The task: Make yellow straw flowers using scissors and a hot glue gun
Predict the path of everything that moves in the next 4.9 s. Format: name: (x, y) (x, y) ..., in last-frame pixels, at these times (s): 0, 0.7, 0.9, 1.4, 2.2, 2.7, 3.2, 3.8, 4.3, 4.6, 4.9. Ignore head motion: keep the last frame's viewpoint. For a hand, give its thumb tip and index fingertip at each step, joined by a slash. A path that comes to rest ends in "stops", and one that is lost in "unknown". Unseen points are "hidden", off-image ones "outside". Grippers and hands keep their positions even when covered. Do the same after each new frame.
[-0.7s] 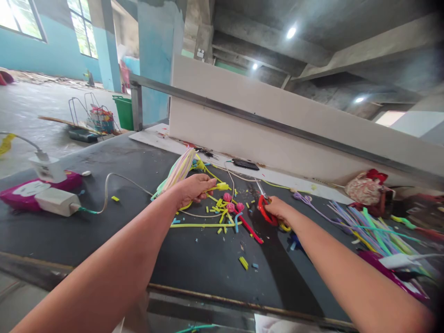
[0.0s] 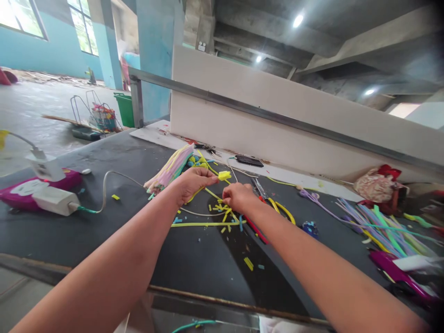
yellow pipe-cleaner flower with stem: (223, 176) (252, 189) (258, 194) (255, 204) (254, 210) (259, 210) (261, 210) (261, 213) (262, 217) (263, 220) (267, 219)
short yellow pipe-cleaner piece: hidden (247, 201) (258, 215) (267, 212) (258, 209) (264, 211) (265, 214) (262, 211) hidden hidden hidden
left hand: (222, 180)/(216, 181) (252, 193)/(245, 197) (259, 199)/(250, 202) (254, 207)/(248, 209) (247, 215)/(247, 222) (256, 212)/(252, 214) (259, 213)/(252, 215) (263, 215)/(252, 221) (265, 219)/(256, 211) (266, 218)/(258, 221) (269, 212)/(259, 215)
right hand: (221, 198)/(223, 198) (254, 208)/(251, 204) (264, 215)/(259, 214) (272, 212)/(276, 218) (263, 214)/(258, 215) (272, 211)/(273, 212) (272, 214)/(271, 219) (268, 214)/(268, 218) (267, 211)/(269, 212) (269, 211)/(263, 215) (275, 217)/(263, 210)

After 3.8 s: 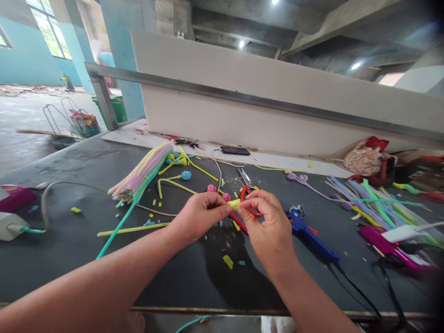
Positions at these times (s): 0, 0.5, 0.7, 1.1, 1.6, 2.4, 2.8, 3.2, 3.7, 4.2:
yellow pipe-cleaner flower with stem: (233, 204) (234, 209) (236, 212) (238, 211) (236, 210) (236, 208) (235, 207) (234, 211) (234, 221) (228, 202)
short yellow pipe-cleaner piece: (235, 203) hidden hidden hidden hidden hidden hidden hidden (239, 219) hidden
left hand: (234, 207)/(225, 215) (237, 212)/(229, 203) (237, 210)/(231, 214) (240, 203)/(231, 208) (236, 208)/(231, 210) (236, 207)/(233, 219) (233, 207)/(231, 208) (233, 209)/(228, 209) (236, 219)/(227, 222) (231, 204)/(222, 215)
right hand: (242, 205)/(241, 209) (238, 201)/(243, 202) (241, 201)/(236, 207) (247, 207)/(236, 201) (238, 210)/(235, 204) (241, 207)/(241, 206) (242, 213)/(245, 216) (234, 220)/(233, 207) (234, 222)/(233, 221) (250, 203)/(246, 194)

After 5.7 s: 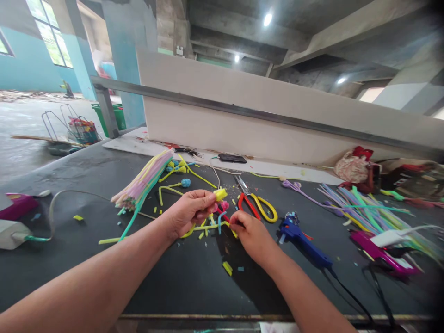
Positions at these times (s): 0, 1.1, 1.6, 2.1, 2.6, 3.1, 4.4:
yellow pipe-cleaner flower with stem: (219, 195) (211, 188) (203, 181) (213, 187) (222, 195) stops
blue hot glue gun: (302, 240) hidden (301, 239) (295, 235) (284, 229) (274, 229) (269, 227)
short yellow pipe-cleaner piece: (226, 223) (235, 233) stops
left hand: (217, 196)/(213, 206) (211, 192)/(206, 196) (205, 187)/(200, 190) (211, 191)/(209, 198) (220, 199)/(216, 208) (222, 200)/(217, 210) (222, 203)/(216, 205)
right hand: (234, 225)/(231, 230) (272, 206)/(267, 199) (311, 239)/(307, 228) unknown

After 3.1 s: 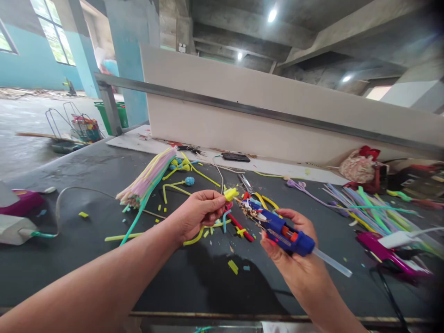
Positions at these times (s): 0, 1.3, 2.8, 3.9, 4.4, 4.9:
blue hot glue gun: (282, 228) (276, 227) (271, 226) (285, 227) (281, 228) (280, 229)
left hand: (228, 198)/(223, 208) (228, 201)/(221, 204) (218, 205)/(220, 210) (230, 202)/(227, 212) stops
right hand: (262, 234)/(279, 215) (262, 231)/(279, 218) (259, 231)/(273, 219) (271, 232)/(285, 220) (267, 232)/(283, 221) (264, 233)/(280, 223)

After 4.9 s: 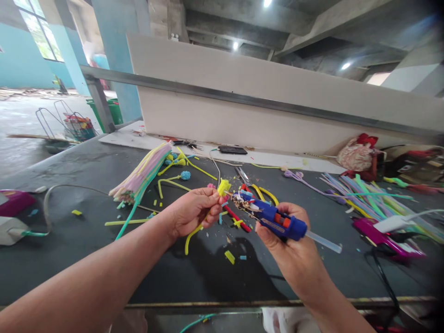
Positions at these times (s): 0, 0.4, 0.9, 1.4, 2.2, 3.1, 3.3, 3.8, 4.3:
yellow pipe-cleaner flower with stem: (223, 188) (222, 187) (222, 188) (222, 188) (216, 183) (213, 179) (217, 181) (229, 198) (232, 203)
blue hot glue gun: (275, 217) (279, 216) (277, 213) (275, 217) (304, 216) stops
short yellow pipe-cleaner piece: (237, 223) (237, 223) (237, 223) (237, 223) (237, 223) (235, 223) (236, 216) (233, 204) (234, 204)
left hand: (223, 196)/(220, 203) (222, 195)/(219, 202) (222, 196)/(220, 203) (221, 197)/(220, 202) (215, 189)/(211, 197) (210, 183)/(202, 189) (214, 187)/(207, 194) (229, 200)/(220, 205) (232, 206)/(223, 210)

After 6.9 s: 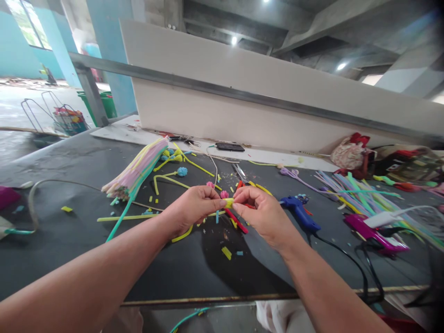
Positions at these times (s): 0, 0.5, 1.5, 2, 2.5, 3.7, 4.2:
yellow pipe-cleaner flower with stem: (228, 203) (227, 202) (231, 203) (238, 211) hidden (235, 206) (233, 201)
left hand: (232, 200)/(219, 206) (232, 200)/(220, 205) (229, 202)/(220, 212) (238, 218)/(229, 223) outside/(232, 315) (234, 210)/(226, 212) (230, 205)/(225, 208)
right hand: (233, 203)/(237, 206) (232, 203)/(232, 198) (241, 205)/(233, 191) (245, 198)/(238, 193) (201, 193)/(197, 195) (246, 196)/(247, 199) (243, 198)/(241, 202)

